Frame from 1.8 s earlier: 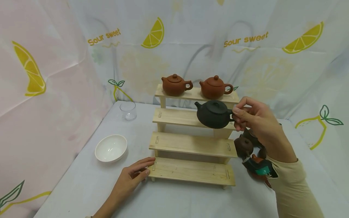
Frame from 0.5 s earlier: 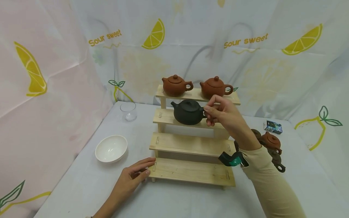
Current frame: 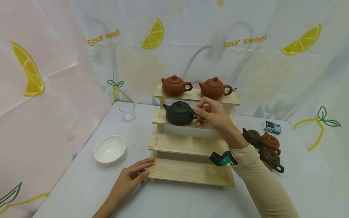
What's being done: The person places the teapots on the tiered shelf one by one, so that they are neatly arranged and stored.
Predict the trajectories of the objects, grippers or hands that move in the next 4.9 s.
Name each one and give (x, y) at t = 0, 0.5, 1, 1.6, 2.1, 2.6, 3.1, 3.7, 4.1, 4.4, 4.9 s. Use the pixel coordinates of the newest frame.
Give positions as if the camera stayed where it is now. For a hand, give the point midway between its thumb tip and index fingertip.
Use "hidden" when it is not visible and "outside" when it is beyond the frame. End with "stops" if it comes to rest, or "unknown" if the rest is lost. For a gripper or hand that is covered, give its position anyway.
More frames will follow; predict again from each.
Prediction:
black clay teapot: (179, 113) (175, 113) (172, 113) stops
red-brown clay teapot: (266, 165) (266, 165) (266, 165) (266, 165) (266, 165) (266, 165) (266, 165) (266, 165) (266, 165) (266, 165) (259, 170)
right hand: (192, 110) (187, 110) (183, 109) (190, 109) (216, 117) (243, 130) (265, 143) (279, 161) (280, 169) (278, 171) (268, 177)

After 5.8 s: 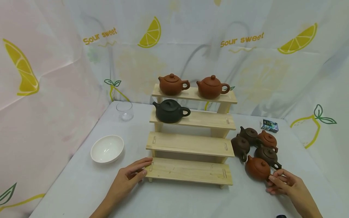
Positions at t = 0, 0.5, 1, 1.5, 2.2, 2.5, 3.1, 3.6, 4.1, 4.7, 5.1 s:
red-brown clay teapot: (257, 168) (259, 169) (263, 165) (262, 155) (263, 143) (263, 138) (260, 132) (252, 125) (241, 119) (226, 115) (217, 114)
right hand: (268, 178) (270, 179) (274, 176) (275, 165) (278, 153) (279, 148) (276, 140) (268, 132) (257, 124) (241, 118) (230, 116)

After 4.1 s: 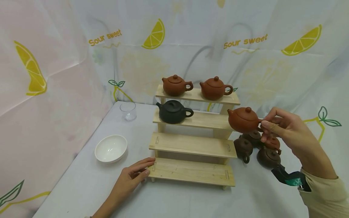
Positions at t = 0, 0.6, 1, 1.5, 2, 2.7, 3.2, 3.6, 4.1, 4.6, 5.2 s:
red-brown clay teapot: (244, 120) (229, 116) (220, 115) (214, 114) stops
right hand: (260, 126) (244, 119) (233, 117) (227, 115) (225, 115) (225, 116) (224, 116) (225, 115) (232, 115) (244, 118) (263, 129)

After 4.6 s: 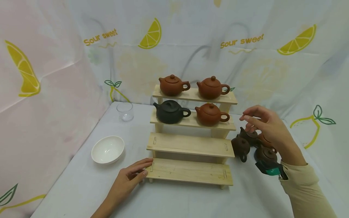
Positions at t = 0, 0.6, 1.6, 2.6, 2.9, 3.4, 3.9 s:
right hand: (241, 117) (260, 128) (275, 151) (277, 160) (273, 162) (276, 163) (276, 162)

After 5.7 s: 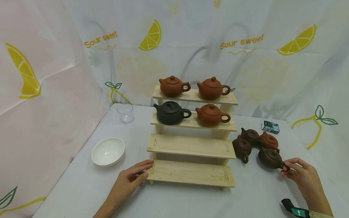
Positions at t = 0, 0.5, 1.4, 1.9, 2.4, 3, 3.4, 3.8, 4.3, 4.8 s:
dark brown clay teapot: (270, 157) (270, 157) (270, 157) (271, 155) (270, 152) (267, 148) (267, 146) (264, 144) (251, 142) (238, 140)

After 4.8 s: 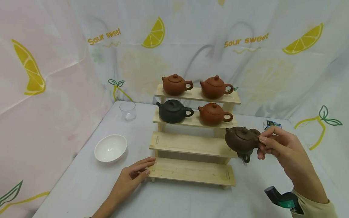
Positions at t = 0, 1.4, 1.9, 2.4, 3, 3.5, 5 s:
dark brown clay teapot: (240, 140) (212, 138) (204, 137) (194, 136) (182, 137) (176, 136) (167, 138)
right hand: (259, 142) (228, 136) (219, 135) (209, 134) (194, 135) (188, 134) (175, 137)

